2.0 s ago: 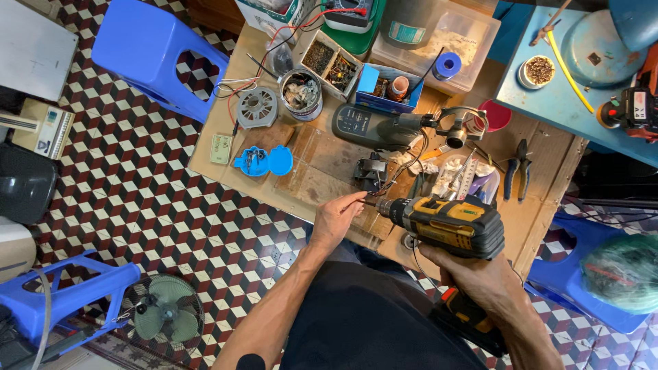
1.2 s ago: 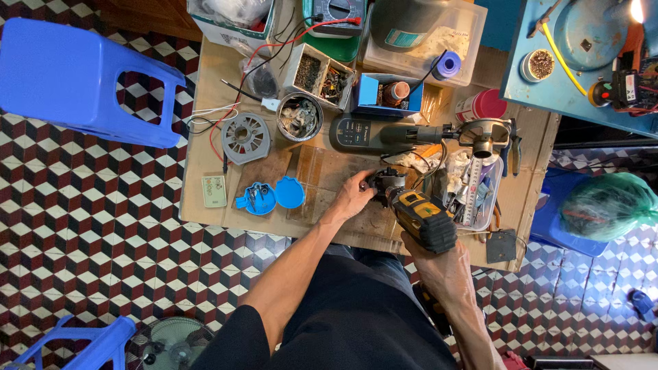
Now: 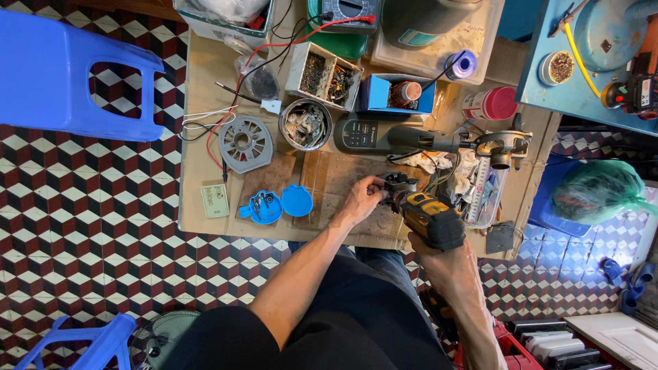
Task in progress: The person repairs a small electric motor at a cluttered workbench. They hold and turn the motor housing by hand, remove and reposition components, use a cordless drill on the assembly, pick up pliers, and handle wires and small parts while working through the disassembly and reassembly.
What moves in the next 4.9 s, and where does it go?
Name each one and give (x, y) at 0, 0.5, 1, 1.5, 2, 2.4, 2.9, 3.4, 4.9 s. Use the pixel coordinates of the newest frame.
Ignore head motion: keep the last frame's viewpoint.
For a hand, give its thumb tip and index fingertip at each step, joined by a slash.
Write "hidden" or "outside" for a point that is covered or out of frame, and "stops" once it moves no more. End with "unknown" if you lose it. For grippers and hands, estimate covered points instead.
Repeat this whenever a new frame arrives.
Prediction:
yellow and black cordless drill: (431, 219) (436, 221) (435, 221) (434, 225) (433, 228) (428, 224) (424, 214) (449, 239) (430, 220)
left hand: (389, 192)/(387, 181) (389, 193)/(388, 182) (386, 197)/(384, 189) (389, 199)/(387, 188) (387, 198)/(386, 189) (383, 193)/(382, 184) (379, 181)/(377, 176) (377, 181)/(371, 173) (376, 185)/(367, 180)
right hand: (414, 237)/(419, 232) (412, 236)/(421, 227) (411, 237)/(418, 233) (409, 238)/(417, 235) (409, 241)/(417, 231) (405, 238)/(414, 228) (398, 228)/(409, 218) (418, 253)/(429, 247) (411, 240)/(418, 231)

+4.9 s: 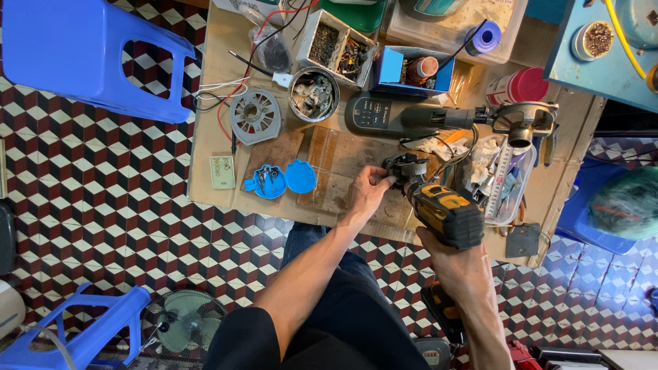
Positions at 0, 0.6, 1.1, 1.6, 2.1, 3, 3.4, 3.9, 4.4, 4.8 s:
yellow and black cordless drill: (445, 213) (451, 212) (451, 210) (452, 214) (483, 232) (476, 236) (463, 238) (442, 241) stops
left hand: (393, 179)/(384, 173) (393, 180)/(388, 175) (392, 180)/(394, 176) (396, 183)/(399, 178) (395, 174)/(393, 171) (266, 173)/(271, 167) (384, 183)/(383, 173) (390, 186)/(390, 178) (392, 185)/(389, 181) (391, 187)/(387, 183)
right hand: (422, 232)/(432, 224) (423, 228)/(432, 216) (422, 228)/(431, 227) (423, 232)/(436, 227) (440, 241)/(454, 225) (435, 248)/(447, 239) (427, 246)/(434, 243) (414, 252)/(425, 251) stops

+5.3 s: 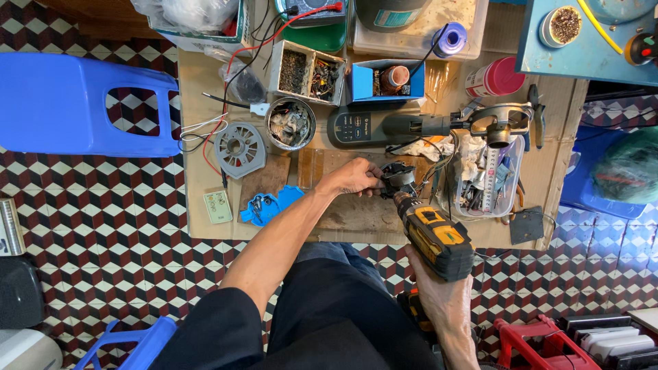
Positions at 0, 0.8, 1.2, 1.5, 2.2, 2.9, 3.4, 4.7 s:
yellow and black cordless drill: (437, 238) (430, 230) (431, 230) (433, 229) (447, 246) (454, 255) (426, 241) (593, 317)
left hand: (382, 184)/(381, 182) (380, 182)/(384, 182) (380, 181)/(382, 181) (381, 181)/(382, 180) (380, 192)/(375, 178) (354, 186)/(364, 180) (300, 195)/(301, 191) (403, 203)/(387, 150)
right hand: (409, 254)/(422, 248) (404, 247)/(415, 238) (404, 246)/(416, 234) (405, 246)/(416, 237) (412, 258)/(423, 256) (419, 264)/(421, 263) (399, 251)/(405, 245) (554, 300)/(555, 289)

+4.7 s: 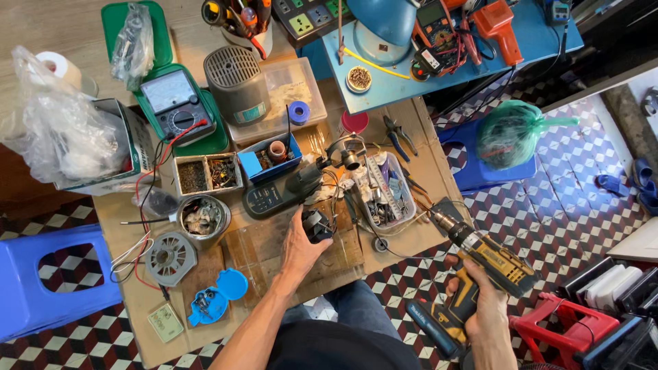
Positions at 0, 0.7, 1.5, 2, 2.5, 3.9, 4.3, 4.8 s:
yellow and black cordless drill: (491, 260) (412, 152) (419, 150) stops
small electric motor: (316, 227) (287, 242) (296, 234) (302, 232) (305, 236) (301, 246) stops
dark motor gearbox bracket: (315, 220) (287, 229) (327, 228) (344, 240) (347, 243) (344, 230) (350, 230) (350, 230)
left hand: (330, 241)/(298, 205) (297, 258)/(266, 226) (324, 268)/(335, 243) (295, 264)/(292, 226) (294, 256)/(310, 218) (301, 270)/(296, 229) (302, 268)/(297, 228) (301, 264)/(296, 226)
right hand: (467, 263)/(467, 254) (405, 155)/(397, 152) (334, 232)/(326, 238) (349, 235)/(342, 236) (351, 236)/(343, 236) (347, 230)/(343, 232) (344, 254)/(346, 257) (321, 249)/(319, 247)

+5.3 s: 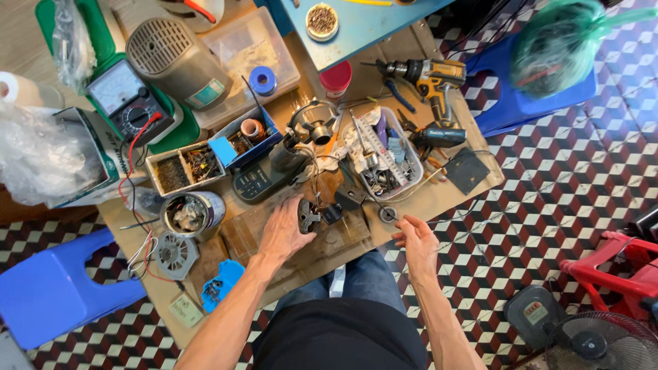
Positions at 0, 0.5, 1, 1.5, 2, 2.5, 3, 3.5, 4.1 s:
small electric motor: (307, 216) (300, 224) (294, 235) (294, 234) (297, 234) (296, 232) (296, 230) (298, 223) (302, 216)
orange-handled pliers: (419, 143) (419, 143) (419, 143) (419, 143) (419, 143) (419, 143) (419, 143) (392, 125) (436, 111)
left hand: (312, 236)/(300, 195) (305, 244)/(297, 202) (301, 254)/(290, 210) (300, 255)/(289, 213) (302, 254)/(291, 212) (300, 253)/(291, 207) (304, 250)/(291, 208) (304, 244)/(291, 200) (307, 240)/(293, 194)
right hand: (405, 223)/(404, 217) (421, 179)/(432, 168) (421, 148)/(424, 142) (390, 139)/(396, 134) (442, 147)/(440, 154) (422, 176)/(423, 171) (401, 140)/(402, 142) (387, 131)/(407, 131) (488, 88)/(485, 89)

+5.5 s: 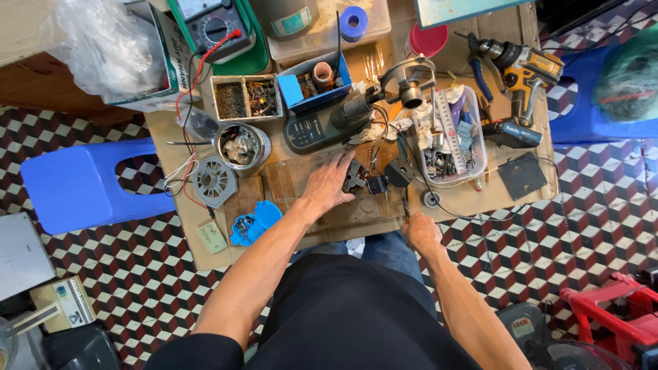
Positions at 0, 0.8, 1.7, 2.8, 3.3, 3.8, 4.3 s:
black wired capacitor: (376, 184) (376, 184) (376, 184) (381, 188) (391, 186) hidden hidden
orange-handled pliers: (407, 211) (374, 208) (375, 202) (430, 200) (431, 191) (430, 188) hidden
right hand: (401, 221)/(412, 222) (365, 218)/(365, 223) (365, 210)/(369, 226) (373, 201)/(378, 191) (376, 194)/(385, 182) (385, 194)/(386, 189) (370, 174)/(375, 167)

